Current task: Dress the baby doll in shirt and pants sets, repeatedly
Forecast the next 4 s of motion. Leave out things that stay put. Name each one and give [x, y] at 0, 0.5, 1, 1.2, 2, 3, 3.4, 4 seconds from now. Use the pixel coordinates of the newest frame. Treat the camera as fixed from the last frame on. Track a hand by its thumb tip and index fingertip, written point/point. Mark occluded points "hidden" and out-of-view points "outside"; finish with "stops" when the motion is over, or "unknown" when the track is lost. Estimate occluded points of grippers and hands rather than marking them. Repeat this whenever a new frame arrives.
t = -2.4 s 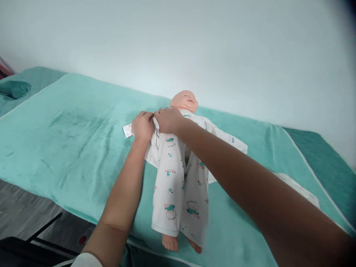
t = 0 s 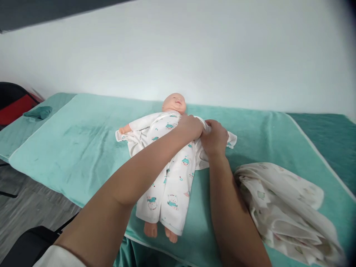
baby doll: [170, 137] [163, 132] [153, 132] [157, 134] [161, 139] stops
white baby shirt with teal print: [200, 152] [199, 146] [195, 144] [199, 152] stops
white baby pants with teal print: [169, 174] [169, 174] [169, 174] [169, 174] [160, 177] [156, 185] [157, 192] [160, 195]
left hand: [195, 133]/[197, 131] [185, 127]/[190, 123] [174, 120]/[183, 112] [182, 126]/[187, 122] [165, 134]/[160, 134] [138, 166]/[135, 166] [143, 196]/[138, 179] [153, 234]/[145, 192]
right hand: [203, 129]/[204, 122] [210, 129]/[208, 124] [217, 128]/[216, 122] [227, 123]/[226, 120] [163, 140]/[167, 127] [176, 176]/[182, 175] [165, 200]/[173, 188] [157, 243]/[170, 200]

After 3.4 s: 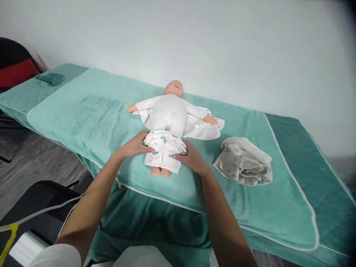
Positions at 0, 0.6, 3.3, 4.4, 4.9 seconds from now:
baby doll: [170, 116] [170, 116] [170, 116] [173, 112] [133, 94]
white baby pants with teal print: [165, 150] [166, 154] [139, 142] [144, 154] [144, 154]
left hand: [157, 148]/[152, 139] [160, 176]/[158, 146] [136, 110]/[136, 105] [169, 111]/[169, 113] [125, 94]/[129, 101]
right hand: [172, 153]/[178, 148] [164, 179]/[175, 155] [138, 129]/[141, 128] [174, 93]/[179, 93] [136, 80]/[144, 77]

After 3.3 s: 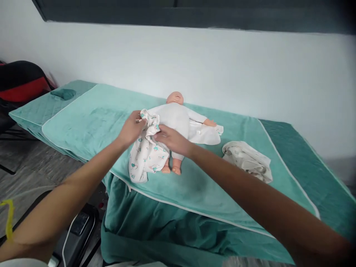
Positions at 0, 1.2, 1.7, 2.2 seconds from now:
baby doll: [175, 121] [177, 120] [140, 105] [129, 103]
white baby pants with teal print: [147, 148] [151, 160] stops
left hand: [146, 119]/[146, 115] [174, 119]/[173, 121] [134, 106]/[136, 111] [127, 128]/[129, 122]
right hand: [150, 135]/[151, 135] [177, 103]/[181, 103] [142, 93]/[148, 90] [169, 105]/[173, 110]

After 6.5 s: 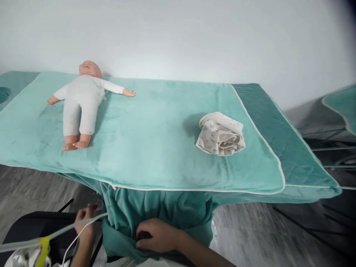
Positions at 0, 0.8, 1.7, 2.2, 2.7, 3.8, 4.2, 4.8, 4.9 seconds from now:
white baby pants with teal print: [10, 266] outside outside outside outside outside outside hidden hidden
cream baby shirt with pale green print: [225, 139] [225, 139] [226, 131] [187, 152] [179, 149] [159, 126] [156, 138] [135, 133] [132, 138]
cream baby pants with pale green print: [219, 127] [219, 127] [220, 122] [196, 139] [198, 138] [186, 47] [178, 81] [194, 108] [187, 116]
left hand: [92, 204]/[92, 211] [121, 253]/outside [167, 195]/[165, 199] [158, 149]/[161, 140] [163, 160]/[162, 143] [170, 157]/[170, 158] [172, 167]/[169, 165] unknown
right hand: [136, 249]/[135, 242] outside/[194, 266] [213, 138]/[212, 138] [147, 171]/[150, 172] [189, 160]/[190, 147] outside [207, 31]/[190, 33] [225, 79]/[224, 90] [210, 93]/[208, 96]

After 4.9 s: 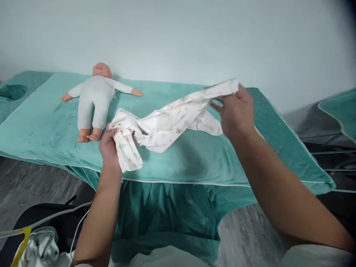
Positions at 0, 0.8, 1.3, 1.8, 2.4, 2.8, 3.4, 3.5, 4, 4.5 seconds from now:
cream baby shirt with pale green print: [145, 130] [185, 122] [192, 116] [170, 124] [157, 152] [156, 149] [158, 132] [158, 131] [169, 124] [168, 117]
cream baby pants with pale green print: [197, 105] [240, 127] [239, 140] stops
left hand: [117, 130]/[114, 127] [169, 140]/[169, 131] [165, 115]/[169, 112] [149, 104]/[145, 90] [132, 117]/[140, 107] [150, 116]/[152, 106] [116, 100]/[117, 96] [122, 107]/[124, 100] [125, 113]/[137, 101] [115, 106]/[120, 97]
right hand: [215, 90]/[213, 93] [240, 124]/[243, 116] [208, 136]/[215, 118] [161, 100]/[165, 102] [147, 123]/[163, 123] [160, 109]/[168, 108] [173, 114]/[176, 118] [182, 108]/[178, 108] [190, 98]/[190, 101] [219, 100]/[210, 96]

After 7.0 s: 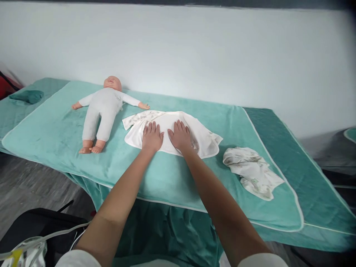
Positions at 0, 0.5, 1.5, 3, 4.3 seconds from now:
baby doll: [105, 105] [105, 105] [106, 107] [177, 133] [185, 128]
cream baby shirt with pale green print: [168, 133] [163, 137] [163, 137] [152, 135] [158, 137]
left hand: [163, 133]/[158, 125] [156, 142]/[155, 134] [97, 113]/[100, 113] [160, 136]/[164, 131] [152, 124]/[154, 122]
right hand: [170, 130]/[175, 123] [178, 136]/[183, 129] [111, 91]/[118, 90] [147, 121]/[148, 118] [206, 120]/[207, 123]

